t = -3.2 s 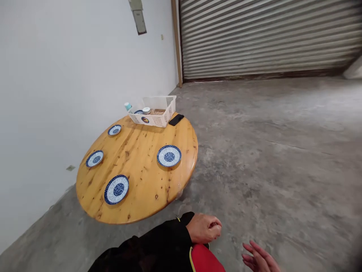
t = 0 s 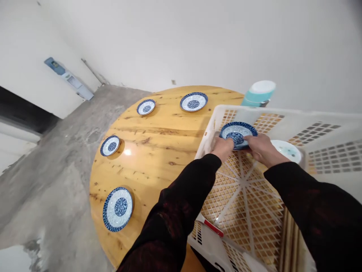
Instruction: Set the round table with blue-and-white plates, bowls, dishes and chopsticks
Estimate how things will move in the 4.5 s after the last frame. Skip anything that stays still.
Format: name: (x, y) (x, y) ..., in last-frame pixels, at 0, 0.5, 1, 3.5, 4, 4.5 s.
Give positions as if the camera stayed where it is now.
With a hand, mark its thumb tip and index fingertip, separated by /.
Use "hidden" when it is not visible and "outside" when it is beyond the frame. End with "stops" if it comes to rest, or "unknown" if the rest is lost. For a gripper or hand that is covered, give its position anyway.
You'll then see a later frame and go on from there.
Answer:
blue-and-white bowl: hidden hidden (178, 130) (140, 151) hidden hidden

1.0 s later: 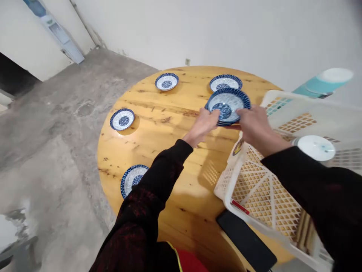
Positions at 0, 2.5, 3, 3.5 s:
blue-and-white bowl: (227, 106) (175, 125) hidden hidden
left hand: (212, 111)/(210, 109) (138, 114)/(137, 120) (68, 175)/(70, 177) (56, 185)/(58, 188)

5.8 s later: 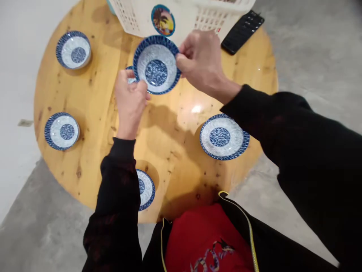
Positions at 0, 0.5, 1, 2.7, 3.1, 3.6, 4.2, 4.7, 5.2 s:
blue-and-white bowl: (157, 66) (229, 129) (226, 132) hidden (227, 136) stops
blue-and-white bowl: (131, 76) (131, 76) (131, 76) (129, 139) (139, 191) stops
right hand: (183, 60)/(181, 63) (249, 130)/(248, 130) (246, 135)/(246, 135) (143, 151)/(144, 148) (149, 187)/(153, 183) (147, 188)/(152, 182) (165, 213)/(171, 204) (183, 233)/(187, 221) (179, 234)/(181, 222)

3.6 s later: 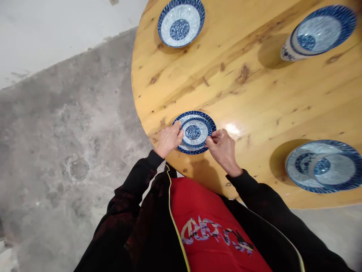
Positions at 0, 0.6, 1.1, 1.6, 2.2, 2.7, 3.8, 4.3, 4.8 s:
blue-and-white bowl: (321, 32) (321, 32) (321, 32) (321, 32) (321, 32) (321, 32) (321, 32) (321, 24) outside
left hand: (181, 131)/(181, 130) (148, 132)/(149, 133) (146, 169)/(147, 171) (154, 176)/(156, 176) (94, 143)/(98, 144) (113, 115)/(116, 117) (305, 5)/(294, 16) outside/(327, 0) outside
right hand: (205, 136)/(211, 136) (222, 164)/(224, 164) (216, 189)/(216, 185) (210, 186)/(211, 182) (193, 143)/(194, 146) (194, 144)/(193, 146) (320, 52)/(310, 54) (327, 45)/(324, 42) outside

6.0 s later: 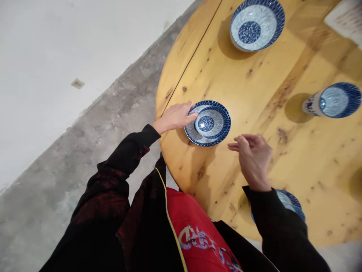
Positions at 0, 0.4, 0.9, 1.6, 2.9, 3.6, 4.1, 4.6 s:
blue-and-white bowl: (335, 101) (335, 101) (335, 101) (335, 101) (335, 101) (331, 99) (296, 53) (265, 8)
left hand: (195, 115)/(194, 111) (153, 127)/(156, 122) (157, 181)/(159, 171) (102, 119)/(109, 115) (232, 43)/(223, 56) (333, 79)/(322, 84) (297, 30)/(281, 40) outside
right hand: (236, 136)/(238, 138) (227, 170)/(229, 169) (208, 205)/(208, 201) (156, 153)/(159, 156) (323, 103)/(326, 103) (324, 106)/(328, 101) (308, 52)/(299, 58) (265, 27)/(263, 27)

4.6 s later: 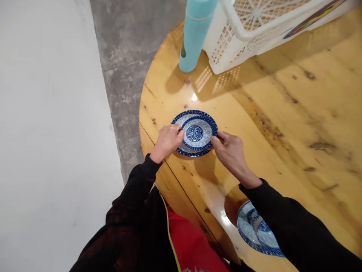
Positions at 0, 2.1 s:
left hand: (181, 130)/(179, 139) (224, 240)/(213, 218)
right hand: (212, 139)/(214, 144) outside/(228, 264)

